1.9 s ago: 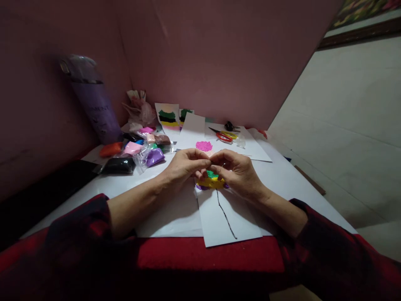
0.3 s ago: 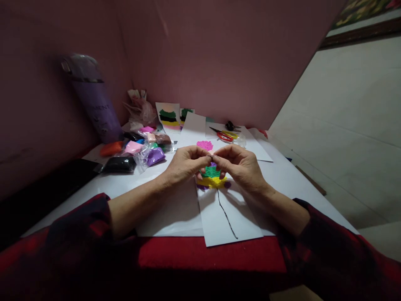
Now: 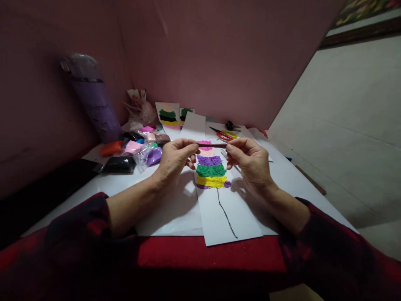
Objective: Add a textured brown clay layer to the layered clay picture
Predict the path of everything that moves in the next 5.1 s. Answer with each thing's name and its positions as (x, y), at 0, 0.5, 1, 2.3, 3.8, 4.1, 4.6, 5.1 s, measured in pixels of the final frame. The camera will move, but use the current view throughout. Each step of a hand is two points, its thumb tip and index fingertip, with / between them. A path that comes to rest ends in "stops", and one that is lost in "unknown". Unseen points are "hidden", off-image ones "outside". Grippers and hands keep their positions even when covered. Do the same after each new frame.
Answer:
small piece of brown clay: (212, 145) (215, 145) (217, 158) (211, 159) (211, 157) (211, 151) (211, 157) (210, 161)
left hand: (200, 146)/(199, 146) (206, 147)/(204, 147) (218, 159)/(217, 157) (216, 158)/(212, 156) (214, 157)/(211, 156) (202, 150)/(199, 150) (214, 157)/(213, 153) (215, 158)/(215, 155)
right hand: (226, 146)/(230, 147) (224, 144)/(227, 147) (215, 152)/(217, 157) (209, 161)/(213, 158) (211, 157)/(213, 156) (221, 150)/(225, 151) (209, 160)/(213, 154) (210, 159)/(211, 155)

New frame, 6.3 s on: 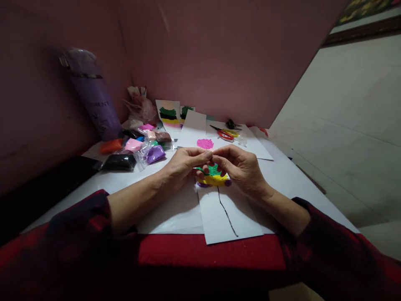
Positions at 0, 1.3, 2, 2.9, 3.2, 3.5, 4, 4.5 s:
small piece of brown clay: (211, 160) (213, 151) (213, 160) (213, 154) (212, 159) (212, 154) (212, 150) (212, 159)
left hand: (218, 152)/(214, 159) (214, 154)/(212, 148) (219, 162)/(213, 158) (215, 155)/(211, 148) (217, 157)/(215, 156) (214, 155)/(211, 154) (207, 148)/(205, 146) (219, 160)/(214, 157)
right hand: (212, 158)/(212, 156) (213, 155)/(217, 153) (211, 157)/(216, 157) (216, 149)/(218, 152) (211, 156)/(211, 153) (211, 156)/(213, 149) (219, 149)/(222, 150) (211, 157)/(215, 155)

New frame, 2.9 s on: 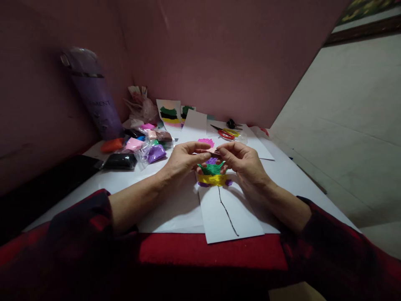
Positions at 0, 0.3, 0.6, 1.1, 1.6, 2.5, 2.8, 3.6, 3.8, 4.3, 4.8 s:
left hand: (215, 155)/(212, 148) (217, 157)/(215, 155) (215, 154)/(212, 154) (208, 147)/(206, 145) (220, 160)/(215, 156) (214, 151)/(212, 150) (215, 155)/(212, 154) (217, 158)/(212, 157) (218, 159)/(213, 158) (209, 155)/(206, 155) (215, 154)/(212, 150)
right hand: (217, 148)/(218, 151) (212, 156)/(212, 153) (212, 156)/(214, 148) (220, 149)/(223, 149) (211, 157)/(216, 154) (210, 154)/(213, 151) (209, 158)/(213, 151) (213, 161)/(214, 154) (213, 163)/(215, 158) (216, 155)/(221, 156) (216, 154)/(215, 151)

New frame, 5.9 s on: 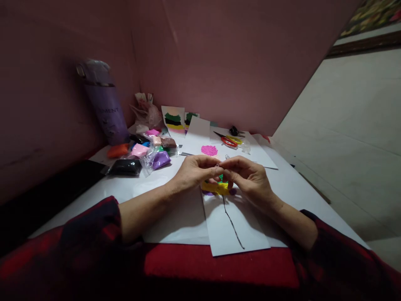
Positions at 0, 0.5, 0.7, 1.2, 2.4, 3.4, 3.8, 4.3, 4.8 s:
small piece of brown clay: (223, 171) (220, 170) (221, 170) (218, 162) (219, 162) (219, 163) (221, 164) (222, 168) (220, 165)
left hand: (225, 171)/(225, 166) (221, 168)/(220, 171) (224, 167)/(221, 170) (211, 160)/(210, 160) (210, 159)/(210, 162) (213, 163)/(212, 164) (224, 165)/(221, 163) (220, 168)/(222, 169) (221, 165)/(221, 165)
right hand: (222, 171)/(222, 166) (219, 172)/(219, 167) (219, 172)/(220, 168) (226, 162)/(232, 166) (226, 163)/(230, 164) (225, 164)/(228, 166) (222, 167)/(222, 162) (223, 167)/(225, 168) (220, 167)/(221, 162)

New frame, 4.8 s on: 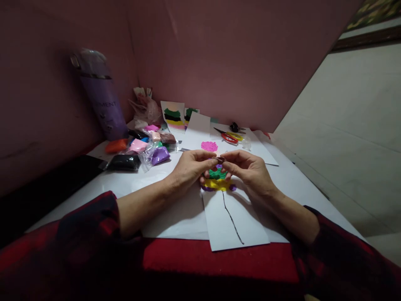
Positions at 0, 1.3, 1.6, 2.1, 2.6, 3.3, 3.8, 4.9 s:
left hand: (222, 161)/(221, 161) (217, 157)/(216, 154) (223, 163)/(220, 161) (222, 165)/(222, 166) (220, 157)/(220, 156) (224, 164)/(221, 164) (218, 155)/(219, 155) (225, 160)/(220, 168)

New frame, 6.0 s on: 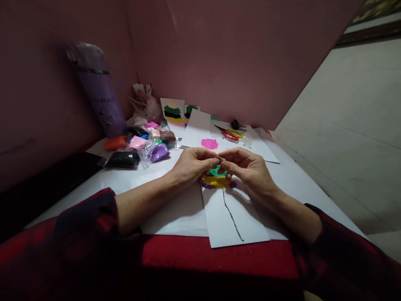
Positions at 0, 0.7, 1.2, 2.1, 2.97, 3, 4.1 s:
left hand: (222, 160)/(222, 160) (223, 162)/(219, 163) (222, 157)/(220, 156) (222, 158)/(220, 155) (215, 157)/(212, 154) (214, 156)/(211, 152) (214, 155)/(214, 157)
right hand: (219, 163)/(219, 157) (221, 163)/(226, 164) (222, 158)/(223, 154) (222, 158)/(222, 156) (225, 157)/(228, 158) stops

